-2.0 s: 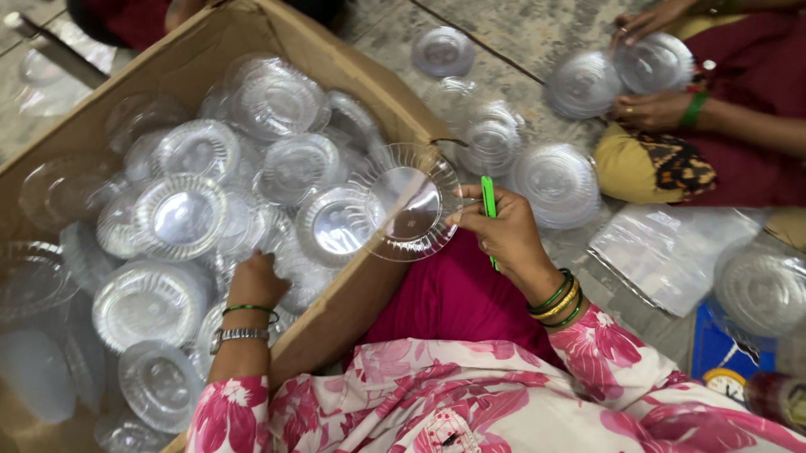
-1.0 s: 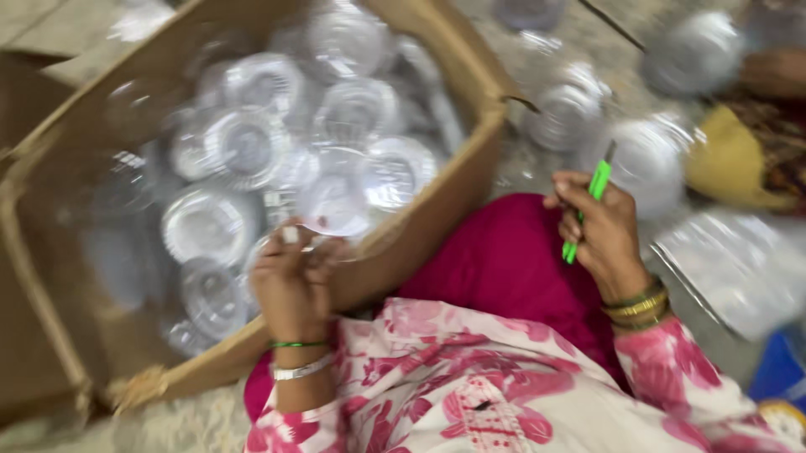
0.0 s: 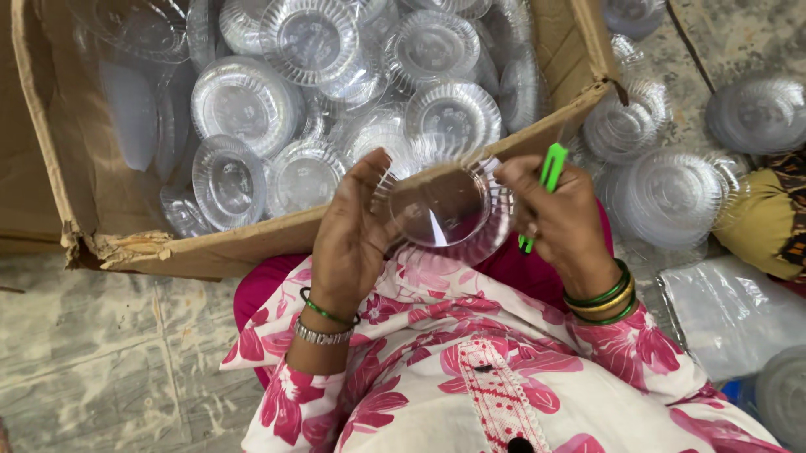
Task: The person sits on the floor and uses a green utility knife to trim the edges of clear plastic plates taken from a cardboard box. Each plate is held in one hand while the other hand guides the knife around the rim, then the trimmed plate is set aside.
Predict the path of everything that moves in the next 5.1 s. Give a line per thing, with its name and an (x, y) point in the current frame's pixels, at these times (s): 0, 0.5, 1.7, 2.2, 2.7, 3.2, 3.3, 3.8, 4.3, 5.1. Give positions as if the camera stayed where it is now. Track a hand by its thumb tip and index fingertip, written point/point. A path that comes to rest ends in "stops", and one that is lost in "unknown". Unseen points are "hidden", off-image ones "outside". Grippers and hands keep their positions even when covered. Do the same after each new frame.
green utility knife: (543, 191) (537, 206) (649, 202) (592, 187) (601, 201) (584, 222) (573, 238) (523, 296) (452, 211) (164, 98)
thin stack of clear plastic plates: (452, 123) (452, 123) (452, 123) (454, 124) (460, 111) (485, 180) (476, 219) (425, 364) (398, 300) (278, 335)
left hand: (357, 191)/(371, 156) (382, 190)/(398, 160) (429, 112)/(391, 104) (422, 137)/(399, 116) (433, 111)/(426, 77) (428, 184)/(421, 148) (416, 217)/(408, 179) (375, 326)/(353, 296) (358, 291)/(343, 264) (264, 338)/(249, 316)
right hand: (517, 166)/(503, 167) (503, 196)/(495, 192) (646, 170)/(644, 159) (580, 162)/(573, 152) (586, 177)/(578, 167) (553, 201)/(547, 173) (535, 221)/(528, 191) (479, 327)/(474, 279) (428, 244)/(432, 235) (101, 100)/(154, 125)

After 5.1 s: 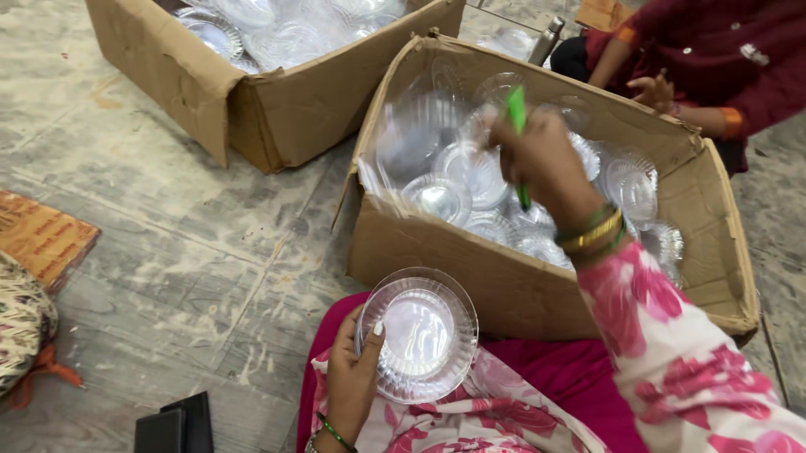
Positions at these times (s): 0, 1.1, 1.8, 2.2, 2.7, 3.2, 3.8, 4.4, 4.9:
green utility knife: (519, 141) outside outside outside outside outside outside outside outside
thin stack of clear plastic plates: (417, 333) (622, 435) outside outside stops
clear plastic plate: hidden hidden (616, 433) (579, 441) outside outside outside outside outside
left hand: (379, 330)/(372, 305) (593, 390)/(598, 376) (572, 416)/(562, 403) (593, 379)/(586, 384) (602, 406)/(589, 424) (613, 412)/(598, 427) (612, 412)/(600, 425) (615, 416)/(604, 431) (607, 381)/(596, 398)
right hand: (488, 118)/(488, 148) (681, 441)/(680, 433) outside/(691, 452) (693, 450)/(680, 428) outside outside outside outside outside

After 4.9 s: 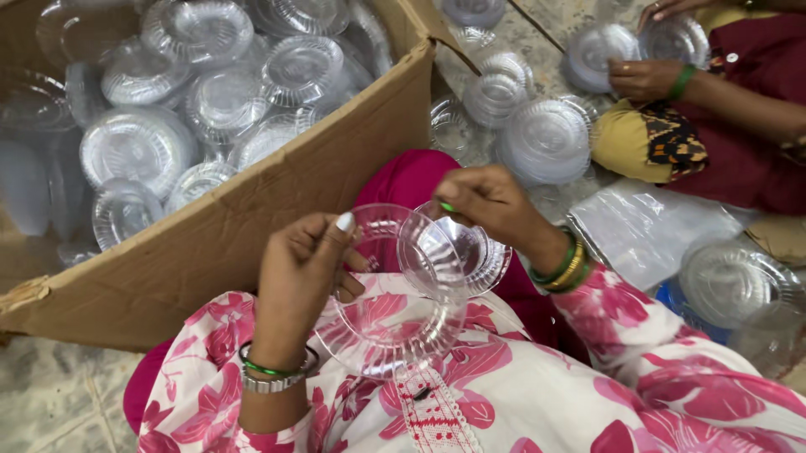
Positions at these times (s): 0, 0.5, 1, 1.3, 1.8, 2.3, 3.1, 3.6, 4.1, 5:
green utility knife: (447, 206) (437, 227) (420, 203) (432, 237) (420, 210) (434, 226) (455, 192) (607, 160) (542, 164) (517, 190)
clear plastic plate: (388, 289) (390, 289) (375, 277) (338, 251) (377, 282) (331, 255) (362, 242) hidden hidden hidden
clear plastic plate: hidden hidden hidden hidden hidden hidden hidden (428, 251) (412, 234) (425, 209)
left hand: (341, 222)/(356, 238) (335, 220)/(345, 227) (331, 214)/(345, 232) (292, 204)/(310, 219) (335, 216)/(348, 230) (280, 200)/(297, 216) (296, 197)/(314, 210) (399, 255)/(381, 250) (379, 235)/(377, 227) (354, 218)/(370, 212)
right hand: (447, 190)/(443, 217) (438, 218)/(442, 240) (423, 188)/(434, 215) (435, 223)/(434, 237) (423, 200)/(442, 220) (438, 218)/(438, 231) (432, 198)/(423, 182) (587, 146)/(586, 149) (514, 162)/(509, 159) (487, 178)/(475, 178)

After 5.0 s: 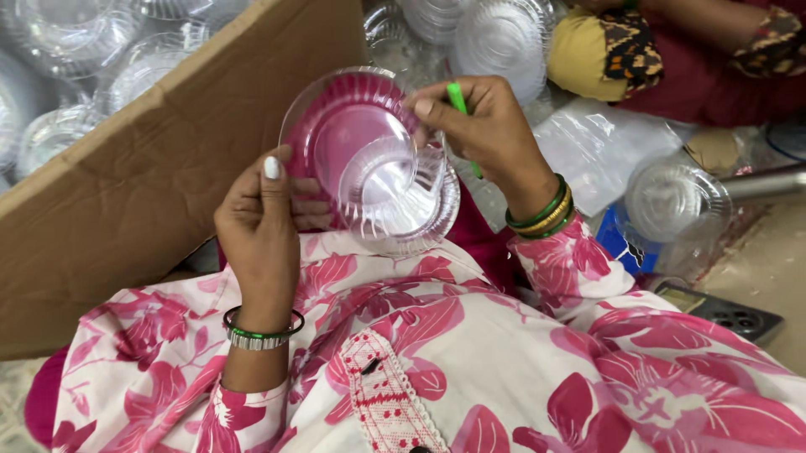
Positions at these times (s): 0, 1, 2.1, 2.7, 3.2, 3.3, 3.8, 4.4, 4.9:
green utility knife: (462, 120) (462, 111) (530, 79) (486, 119) (579, 112) (558, 113) (463, 122) (494, 115) (534, 120)
clear plastic plate: hidden (377, 169) (508, 50) hidden hidden hidden hidden hidden hidden
clear plastic plate: hidden hidden (368, 182) (374, 154) hidden hidden hidden hidden hidden
clear plastic plate: hidden hidden hidden hidden hidden (370, 189) (366, 159) (399, 117) hidden
left hand: (273, 169)/(294, 160) (310, 180)/(314, 179) (320, 196)/(321, 205) (302, 176)/(311, 183) (330, 202)/(329, 206) (323, 196)/(321, 199) (304, 181)/(302, 179) (309, 184)/(310, 189) (325, 205)/(322, 210)
right hand: (428, 108)/(414, 108) (427, 118)/(421, 114) (497, 76)/(494, 72) (446, 122)/(442, 115) (567, 65)/(572, 55) (538, 69)/(538, 62) (423, 133)/(418, 127) (461, 108)/(458, 110) (514, 87)/(509, 83)

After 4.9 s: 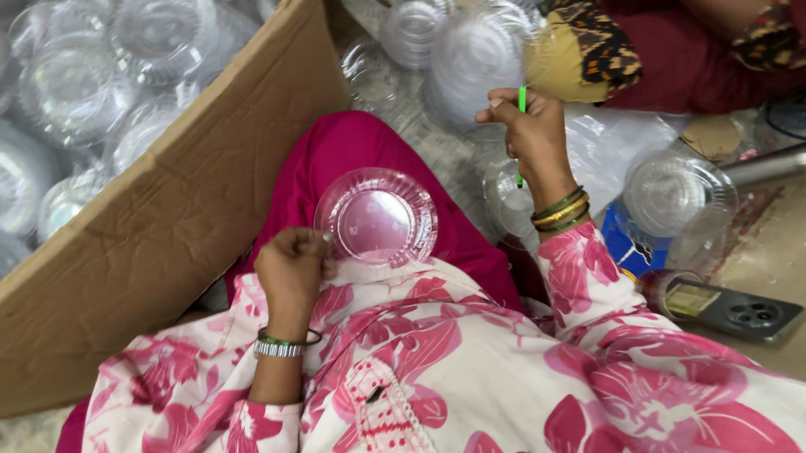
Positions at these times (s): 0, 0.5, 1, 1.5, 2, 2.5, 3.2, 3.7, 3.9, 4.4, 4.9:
green utility knife: (521, 128) (440, 149) (445, 149) (539, 126) (463, 151) (484, 135) (441, 149) (415, 159) stops
clear plastic plate: hidden hidden hidden (376, 212) (367, 194) (394, 165) hidden hidden hidden hidden hidden
thick stack of clear plastic plates: (13, 182) (13, 182) (13, 182) (13, 182) (13, 182) (13, 182) (13, 182) (13, 182) outside outside outside
left hand: (326, 235)/(324, 240) (296, 215)/(296, 219) (302, 213)/(302, 213) (334, 237)/(328, 247) (313, 221)/(314, 225) (314, 211)/(319, 206) (156, 140)/(163, 140) (81, 167)/outside (64, 174)/outside (70, 160)/outside outside
right hand: (497, 99)/(492, 96) (407, 166)/(405, 158) (412, 166)/(407, 163) (522, 88)/(522, 82) (424, 148)/(419, 143) (449, 130)/(448, 128) (431, 99)/(407, 116) (404, 117)/(381, 131) stops

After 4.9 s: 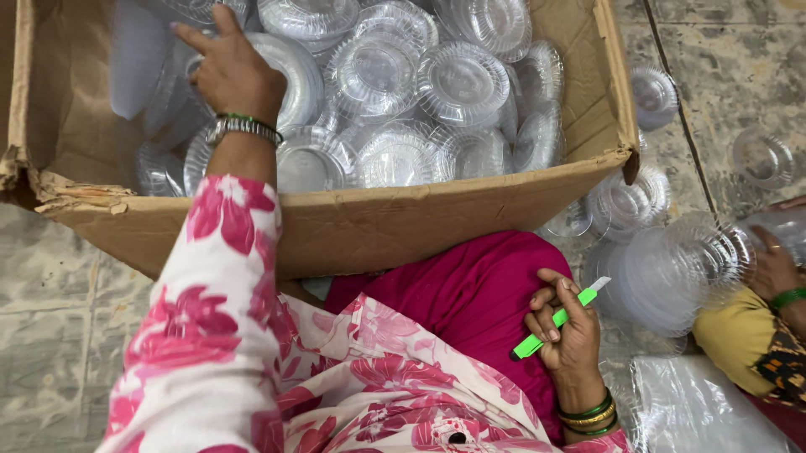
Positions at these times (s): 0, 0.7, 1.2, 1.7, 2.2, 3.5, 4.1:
green utility knife: (557, 321) (558, 319) (560, 321) (561, 321) (563, 320) (542, 300) (595, 397)
thick stack of clear plastic plates: (267, 86) (267, 86) (265, 88) (269, 80) (275, 76) (343, 41) (513, 367)
left hand: (260, 77)/(213, 15) (236, 89)/(168, 57) (275, 91)/(196, 91) (281, 82)/(229, 97) (279, 76)/(246, 95) (324, 47)/(331, 42) (494, 363)/(481, 329)
right hand: (566, 283)/(545, 274) (568, 279)/(545, 272) (569, 284)/(547, 275) (569, 282)/(547, 274) (570, 280)/(548, 273) (550, 262)/(520, 257) (581, 354)/(560, 339)

